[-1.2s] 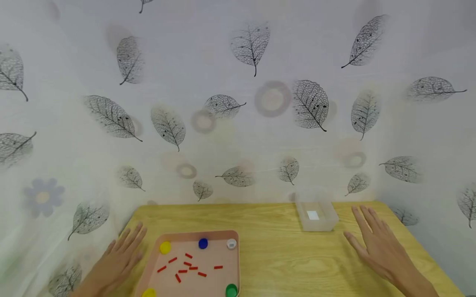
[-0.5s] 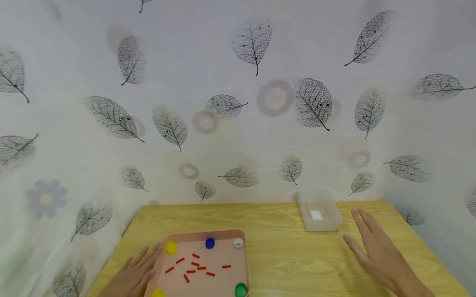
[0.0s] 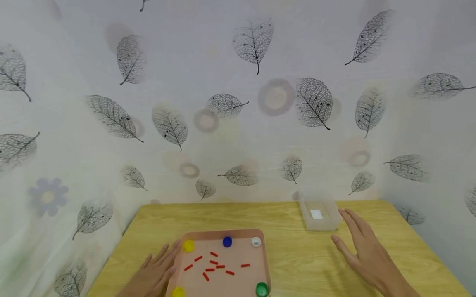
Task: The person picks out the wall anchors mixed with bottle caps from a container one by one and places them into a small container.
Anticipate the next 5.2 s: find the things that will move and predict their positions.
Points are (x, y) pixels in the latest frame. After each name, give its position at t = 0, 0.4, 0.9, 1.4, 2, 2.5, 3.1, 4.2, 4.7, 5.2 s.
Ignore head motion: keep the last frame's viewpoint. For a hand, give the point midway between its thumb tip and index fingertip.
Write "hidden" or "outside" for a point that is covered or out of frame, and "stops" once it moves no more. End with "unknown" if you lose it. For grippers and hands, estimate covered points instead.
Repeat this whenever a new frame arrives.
pink tray: (219, 265) (239, 265) (257, 264) (267, 263) stops
red wall anchor: (245, 266) (263, 266) (279, 266) (288, 264) (290, 263) (290, 263) (290, 263) (290, 265) (290, 258) (295, 241)
red wall anchor: (230, 272) (248, 273) (264, 272) (273, 270) stops
red wall anchor: (221, 266) (238, 267) (253, 267) (263, 264) stops
red wall anchor: (206, 276) (224, 277) (240, 276) (250, 273) stops
left hand: (179, 256) (196, 255) (212, 253) (221, 249) (224, 249) unknown
right hand: (336, 222) (329, 220) (322, 215) (313, 225) (301, 236) (291, 247) (290, 261) (292, 267) (293, 261) (298, 245)

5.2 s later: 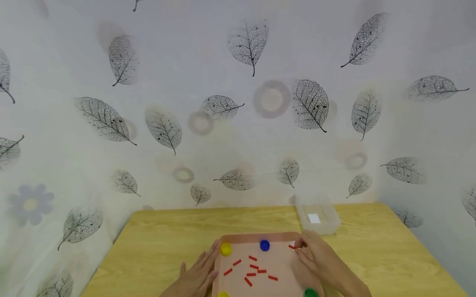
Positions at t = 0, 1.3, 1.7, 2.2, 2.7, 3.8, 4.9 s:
red wall anchor: (292, 247) (312, 215) (311, 212) (310, 210) (309, 212) (305, 214) (305, 214)
right hand: (296, 251) (315, 218) (314, 215) (313, 213) (312, 214) (313, 221) (287, 249)

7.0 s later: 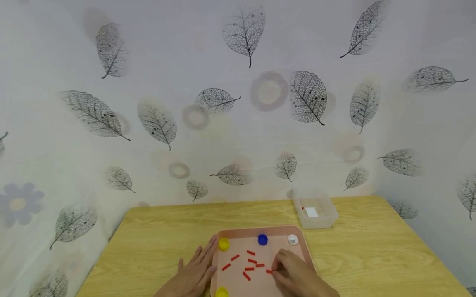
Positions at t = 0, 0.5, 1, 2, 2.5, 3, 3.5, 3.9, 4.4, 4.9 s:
red wall anchor: (270, 271) (270, 266) (274, 256) (298, 214) (306, 208) (311, 206) (312, 209) (311, 209) hidden hidden
right hand: (273, 275) (273, 269) (278, 258) (301, 219) (310, 213) stops

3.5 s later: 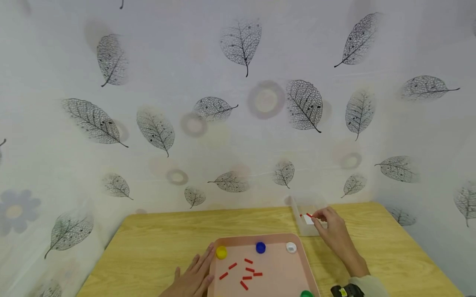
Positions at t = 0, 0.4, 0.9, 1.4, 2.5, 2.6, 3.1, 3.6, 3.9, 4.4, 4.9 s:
red wall anchor: (258, 274) (258, 274) (258, 274) (258, 274) (258, 274) (258, 274) (258, 274) (258, 274) (257, 274) (259, 274) (267, 266)
right hand: (313, 219) (312, 219) (313, 218) (309, 217) (278, 246) (274, 249) (261, 265) (259, 273) (259, 276) (261, 277) (271, 269)

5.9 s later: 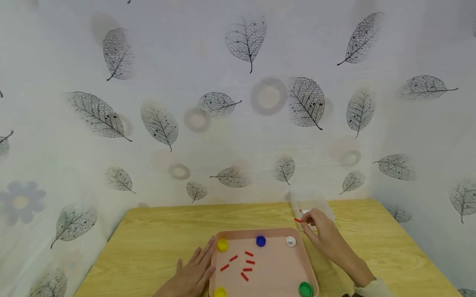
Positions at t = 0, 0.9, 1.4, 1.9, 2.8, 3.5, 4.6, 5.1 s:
red wall anchor: (298, 220) (306, 204) (306, 200) (304, 212) stops
right hand: (302, 225) (309, 206) (309, 203) (310, 203) (308, 205) (298, 219) (269, 244) (254, 261)

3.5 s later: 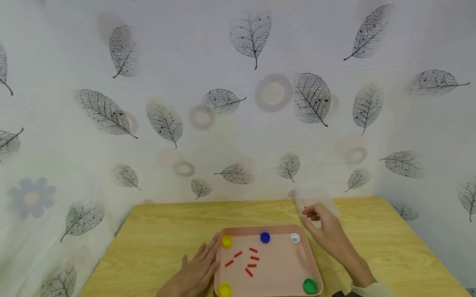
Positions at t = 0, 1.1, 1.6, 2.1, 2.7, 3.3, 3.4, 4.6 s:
red wall anchor: (249, 272) (249, 272) (249, 272) (249, 272) (249, 271) (250, 269) (253, 265) (284, 230)
right hand: (303, 216) (273, 241) (258, 258) (252, 269) (249, 276) (251, 273) (254, 270) (287, 234)

